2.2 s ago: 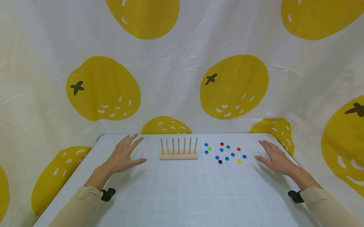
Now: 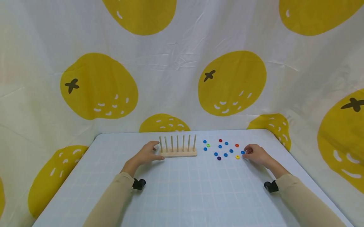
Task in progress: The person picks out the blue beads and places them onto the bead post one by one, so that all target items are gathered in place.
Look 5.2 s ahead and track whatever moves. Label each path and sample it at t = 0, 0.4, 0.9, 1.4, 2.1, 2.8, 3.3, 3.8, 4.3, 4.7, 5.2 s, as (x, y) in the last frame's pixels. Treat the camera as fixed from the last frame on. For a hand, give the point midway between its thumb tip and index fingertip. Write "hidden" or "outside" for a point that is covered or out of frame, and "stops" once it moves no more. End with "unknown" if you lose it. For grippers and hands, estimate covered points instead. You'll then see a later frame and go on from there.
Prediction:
blue bead: (243, 153) (242, 153) (242, 153) (242, 152) (234, 145) (226, 141) (221, 139) (215, 139) (209, 138) (203, 138) (198, 139)
right hand: (245, 155) (244, 155) (243, 155) (243, 155) (234, 148) (226, 144) (221, 142) (215, 142) (208, 140) (203, 141) (197, 141)

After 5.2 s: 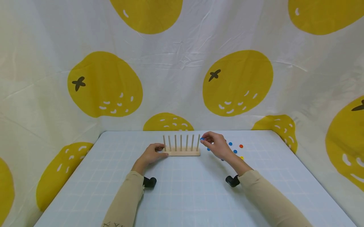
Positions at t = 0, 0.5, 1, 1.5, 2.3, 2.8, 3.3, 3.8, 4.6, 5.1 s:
blue bead: (202, 139) (197, 139) (191, 139) (186, 139) (175, 137) (168, 134) (166, 133) (164, 134) (163, 136) (164, 137)
right hand: (201, 141) (196, 142) (189, 142) (184, 142) (173, 139) (166, 137) (164, 135) (162, 136) stops

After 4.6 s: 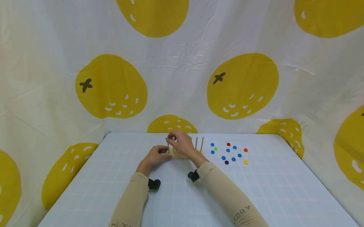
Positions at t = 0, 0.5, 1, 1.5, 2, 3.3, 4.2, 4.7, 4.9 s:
blue bead: (167, 138) (168, 138) (168, 139) (168, 139) (169, 153) stops
right hand: (165, 140) (166, 141) (166, 141) (166, 141) (166, 140) (174, 137) (204, 136) (214, 139) (218, 140)

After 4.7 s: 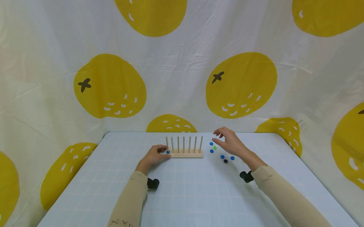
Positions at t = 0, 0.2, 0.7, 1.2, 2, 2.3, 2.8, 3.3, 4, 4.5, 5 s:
blue bead: (233, 146) (233, 146) (233, 146) (233, 146) (233, 146) (233, 146) (233, 148) (233, 149) (235, 143) (230, 139) (226, 138)
right hand: (213, 138) (217, 139) (225, 141) (232, 142) (236, 146) (235, 147) (234, 149) (234, 150) (235, 146) (231, 141) (225, 140)

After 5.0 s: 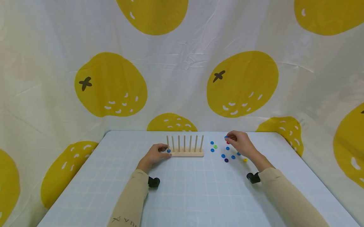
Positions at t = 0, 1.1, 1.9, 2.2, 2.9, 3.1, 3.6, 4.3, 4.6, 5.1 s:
blue bead: (226, 137) (211, 138) (201, 137) (198, 136) (190, 135) (187, 136) (179, 135) (171, 135) (169, 134) (167, 134)
right hand: (226, 139) (211, 140) (200, 140) (197, 140) (188, 139) (185, 139) (178, 139) (169, 137) (167, 136) (165, 137)

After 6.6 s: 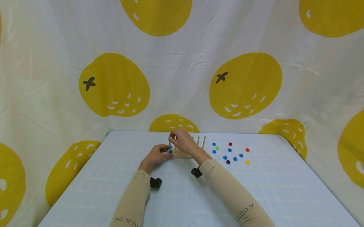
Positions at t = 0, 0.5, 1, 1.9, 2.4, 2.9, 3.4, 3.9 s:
right hand: (168, 140) (171, 139) (179, 138) (206, 141) (221, 143) (234, 146) (242, 153) (243, 156)

